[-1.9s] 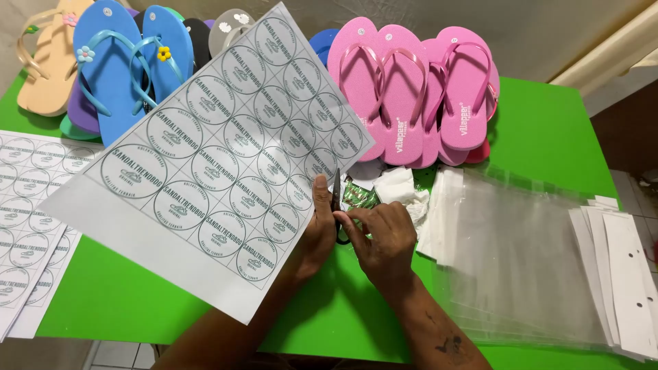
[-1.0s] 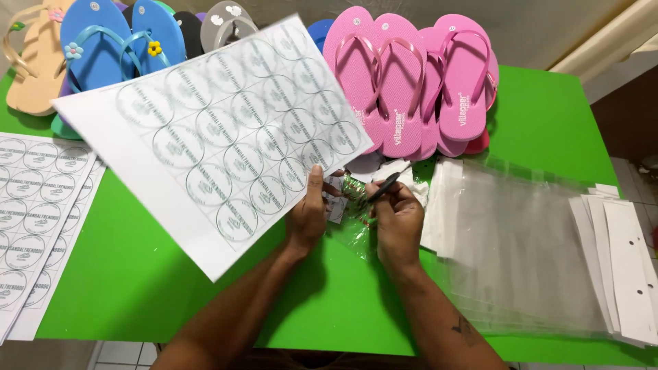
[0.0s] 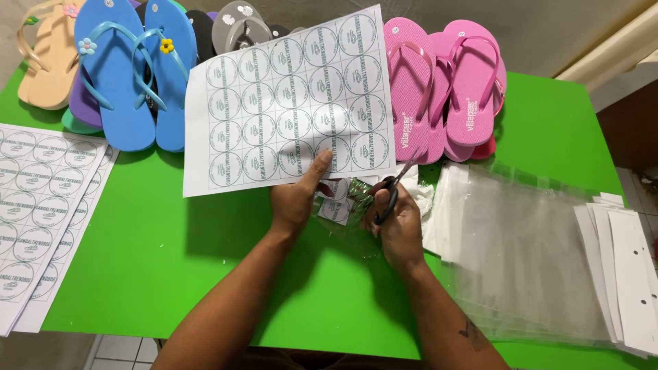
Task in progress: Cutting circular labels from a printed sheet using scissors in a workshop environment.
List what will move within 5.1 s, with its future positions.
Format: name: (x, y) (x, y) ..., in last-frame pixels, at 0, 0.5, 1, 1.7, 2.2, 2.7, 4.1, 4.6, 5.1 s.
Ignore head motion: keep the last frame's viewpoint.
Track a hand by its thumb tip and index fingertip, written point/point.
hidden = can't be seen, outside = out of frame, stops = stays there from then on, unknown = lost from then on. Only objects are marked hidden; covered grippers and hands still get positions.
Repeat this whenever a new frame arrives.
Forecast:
printed sheet of circular labels: (291, 108) (247, 100) (268, 107) (278, 111) (281, 112) (281, 110) (275, 116) (276, 118) (286, 119)
black-handled scissors: (394, 188) (348, 221) (352, 224) (361, 209) stops
left hand: (329, 166)/(324, 168) (320, 161)/(308, 147) (322, 169)/(314, 158) (335, 166)/(320, 143) (337, 173)/(325, 153) (335, 172)/(323, 153) (329, 165)/(320, 150) stops
right hand: (384, 189)/(371, 193) (340, 232)/(340, 244) (346, 231)/(343, 248) (355, 215)/(348, 237) (355, 215)/(348, 238) (354, 215)/(350, 238) (346, 217)/(351, 240) (347, 217)/(351, 241) (352, 213)/(350, 240)

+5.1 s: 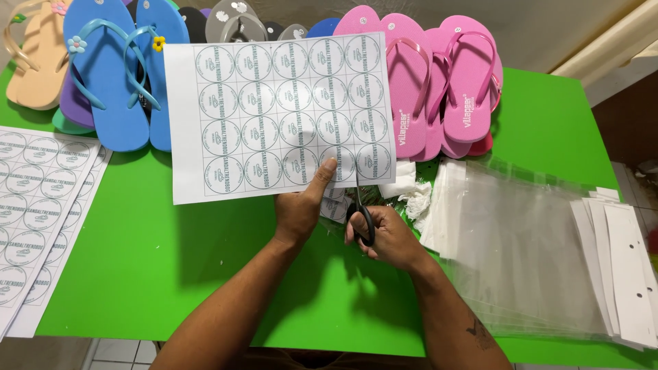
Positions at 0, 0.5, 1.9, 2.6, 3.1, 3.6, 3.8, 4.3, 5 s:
printed sheet of circular labels: (282, 117) (289, 123) (298, 127) (307, 130) (307, 131) (307, 132) (308, 133) (305, 139) (292, 140)
left hand: (333, 160)/(317, 146) (341, 177)/(326, 163) (339, 170)/(324, 159) (348, 180)/(332, 172) (347, 173)/(332, 167) (348, 176)/(333, 170) (350, 183)/(333, 173) (341, 187)/(328, 182) (340, 188)/(327, 185)
right hand: (350, 211)/(348, 238) (357, 207)/(350, 234) (351, 206)/(352, 237) (363, 198)/(356, 231) (360, 201)/(354, 231) (360, 202)/(356, 232) (360, 200)/(356, 234) (362, 201)/(355, 239) (373, 200)/(368, 246)

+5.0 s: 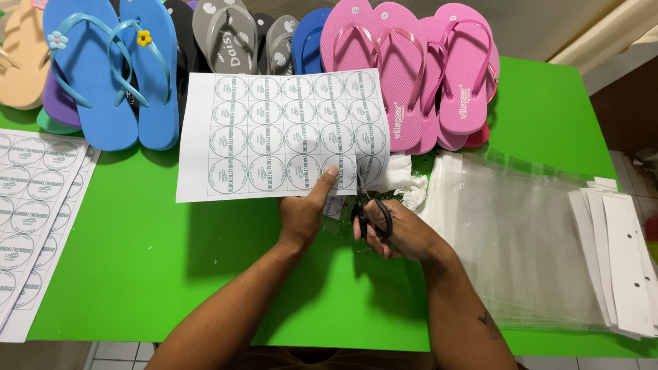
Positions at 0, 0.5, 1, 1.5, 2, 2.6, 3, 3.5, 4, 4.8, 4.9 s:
printed sheet of circular labels: (285, 135) (295, 142) (301, 141) (292, 144) (292, 142) (277, 141) (286, 146) (288, 144) (272, 142) (288, 146) (290, 150)
black-handled scissors: (366, 197) (370, 194) (373, 190) (393, 176) (400, 184) (363, 202) (370, 197) (370, 199) (356, 227) (379, 198) (379, 195)
left hand: (335, 183)/(322, 180) (348, 194)/(339, 208) (323, 168)/(358, 227) (329, 182)/(344, 214) (320, 165)/(314, 169) (312, 169)/(305, 171) (316, 180)/(306, 175) (315, 184)/(306, 173) (277, 161)/(282, 164) (330, 184)/(314, 163) (329, 187)/(317, 167)
right hand: (368, 196)/(363, 242) (370, 190)/(371, 238) (371, 189)/(376, 236) (368, 177)/(368, 188) (359, 192)/(375, 180) (363, 204)/(354, 234) (367, 195)/(369, 234) (354, 200)/(356, 223) (344, 257)/(353, 255) (391, 202)/(365, 229) (385, 198)/(363, 228)

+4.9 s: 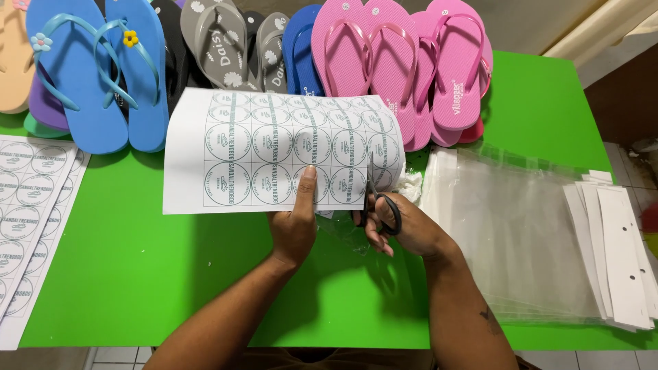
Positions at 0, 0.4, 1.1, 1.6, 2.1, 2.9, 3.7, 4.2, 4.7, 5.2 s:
printed sheet of circular labels: (282, 149) (286, 157) (286, 157) (285, 157) (284, 157) (284, 157) (288, 156) (290, 157) (296, 160) (295, 159)
left hand: (322, 186)/(310, 166) (317, 183)/(302, 163) (317, 181)/(302, 159) (315, 181)/(302, 161) (314, 177)/(301, 159) (316, 179)/(304, 161) (323, 190)/(314, 175) (319, 181)/(314, 167) (324, 184)/(318, 169) (325, 180)/(325, 178)
right hand: (378, 196)/(357, 226) (370, 186)/(366, 233) (366, 184)/(366, 227) (361, 188)/(361, 220) (360, 189)/(357, 219) (362, 188)/(360, 218) (365, 185)/(363, 215) (362, 185)/(363, 213) (367, 175)/(370, 211) (362, 174)/(375, 212)

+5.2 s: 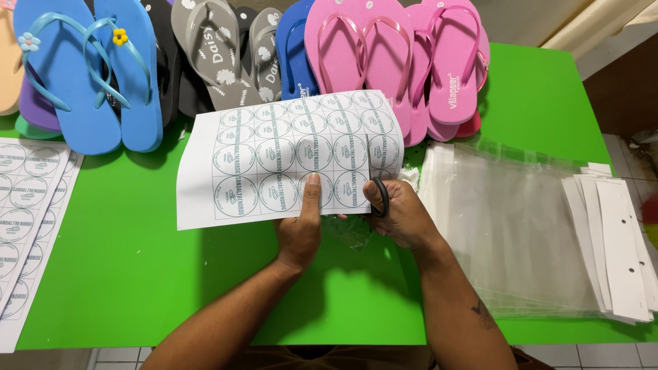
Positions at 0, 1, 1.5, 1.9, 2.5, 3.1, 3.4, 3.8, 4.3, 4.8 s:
printed sheet of circular labels: (289, 157) (316, 123) (308, 137) (280, 161) (280, 163) (280, 171) stops
black-handled scissors: (373, 181) (366, 194) (358, 203) (349, 205) stops
left hand: (319, 177)/(320, 175) (291, 98)/(293, 96) (290, 76)/(276, 87) (287, 90)/(280, 95) (300, 104)/(287, 118) (309, 120)/(269, 136) (298, 119)/(296, 118) (309, 120)/(274, 137) (304, 127)/(298, 134) (306, 127)/(296, 138)
right hand: (356, 171)/(370, 210) (347, 200)/(368, 210) (339, 222)/(374, 218) (336, 222)/(357, 234) (331, 223)/(356, 232) (334, 221)/(357, 233) (334, 220)/(352, 234) (335, 218)/(357, 232) stops

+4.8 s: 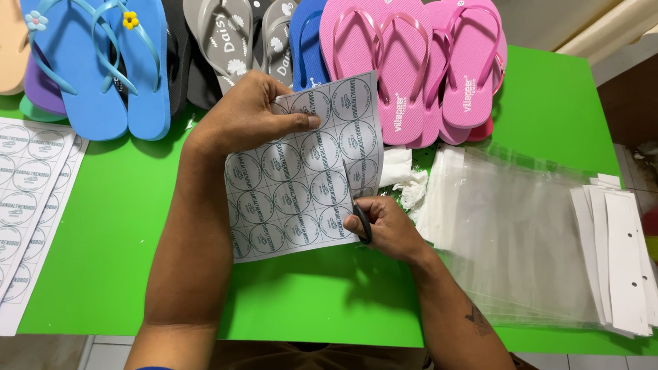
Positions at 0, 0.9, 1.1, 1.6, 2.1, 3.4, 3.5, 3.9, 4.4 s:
printed sheet of circular labels: (292, 168) (292, 170) (292, 170) (292, 178) (290, 178) (293, 182) stops
left hand: (318, 125)/(306, 135) (311, 128)/(311, 123) (309, 128)/(309, 123) (308, 138)/(306, 139) (309, 138)/(308, 138) (315, 143)/(314, 140) stops

